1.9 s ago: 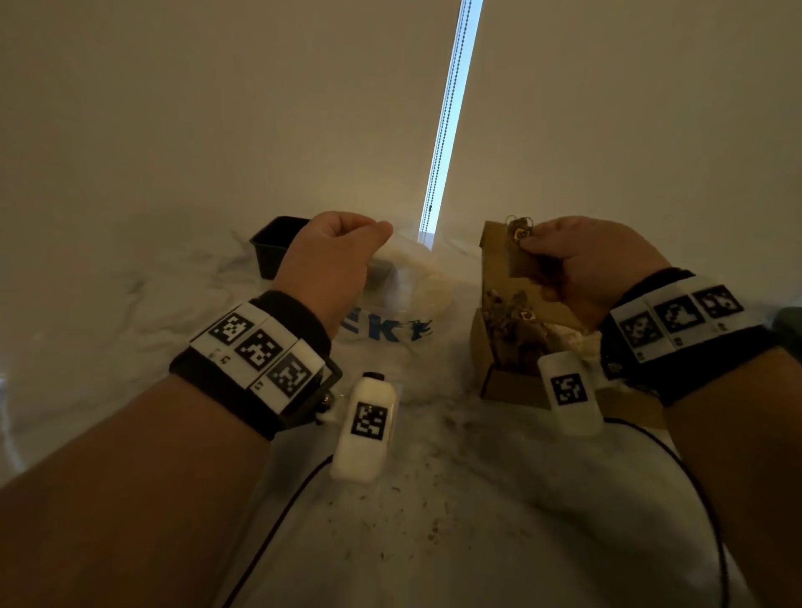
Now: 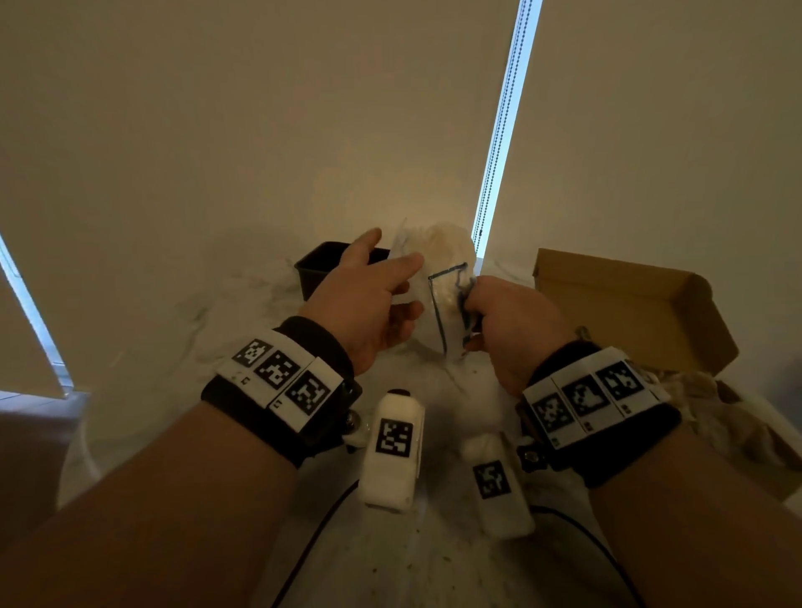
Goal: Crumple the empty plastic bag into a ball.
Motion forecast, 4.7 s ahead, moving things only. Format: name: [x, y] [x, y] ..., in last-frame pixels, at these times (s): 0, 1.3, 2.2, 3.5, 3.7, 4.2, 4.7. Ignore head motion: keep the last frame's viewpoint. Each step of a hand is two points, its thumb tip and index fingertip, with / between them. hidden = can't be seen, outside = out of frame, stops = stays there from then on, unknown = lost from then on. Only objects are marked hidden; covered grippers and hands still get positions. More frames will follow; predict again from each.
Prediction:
translucent plastic bag with blue print: [435, 288] [470, 254] [467, 220] [469, 228] [461, 235] [479, 250] [505, 223]
left hand: [414, 255]/[394, 236] [405, 239]/[408, 252] [409, 220]/[381, 238] [419, 238]/[411, 266] [439, 246]/[430, 270] [427, 249]/[423, 270] [396, 239]/[399, 266]
right hand: [469, 311]/[455, 309] [557, 239]/[540, 243] [525, 221]/[549, 171] [504, 189]/[532, 170] [460, 198]/[457, 161] [504, 180]/[501, 199] [592, 109]/[527, 165]

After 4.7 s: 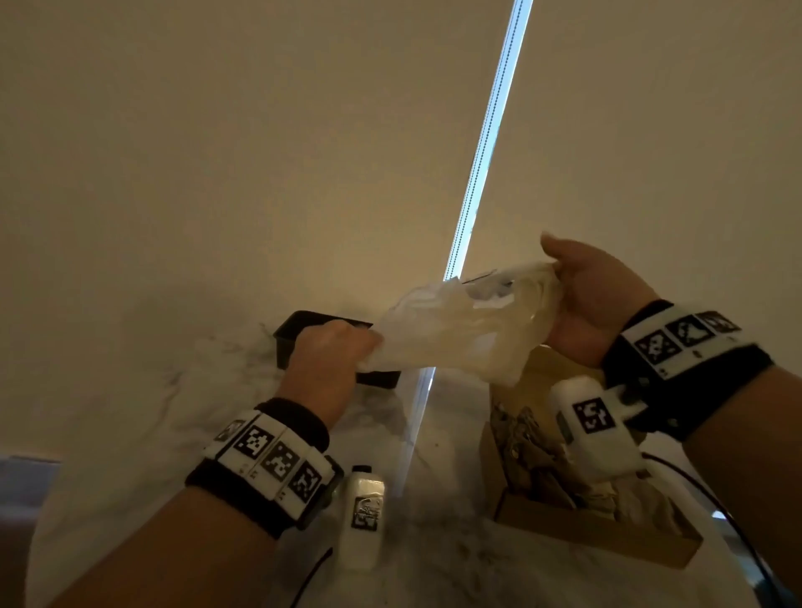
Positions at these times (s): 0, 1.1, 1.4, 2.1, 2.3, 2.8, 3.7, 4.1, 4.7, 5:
translucent plastic bag with blue print: [466, 326] [440, 318] [417, 312] [439, 351] [437, 350] [417, 327] [469, 326] [470, 358] [476, 345] [537, 360]
left hand: [378, 330]/[379, 353] [413, 353]/[387, 360] [395, 345]/[379, 370] [356, 338]/[370, 342] [345, 341]/[371, 341] [341, 337]/[351, 344] [425, 333]/[421, 321] [388, 343]/[381, 350] [469, 261]/[457, 295] [513, 340]/[502, 329]
right hand: [528, 254]/[483, 283] [514, 284]/[499, 282] [442, 302]/[442, 212] [480, 299]/[460, 291] [493, 290]/[445, 268] [485, 302]/[506, 297] [551, 285]/[536, 274] [572, 315]/[543, 338] [508, 339]/[518, 370] [566, 290]/[559, 306]

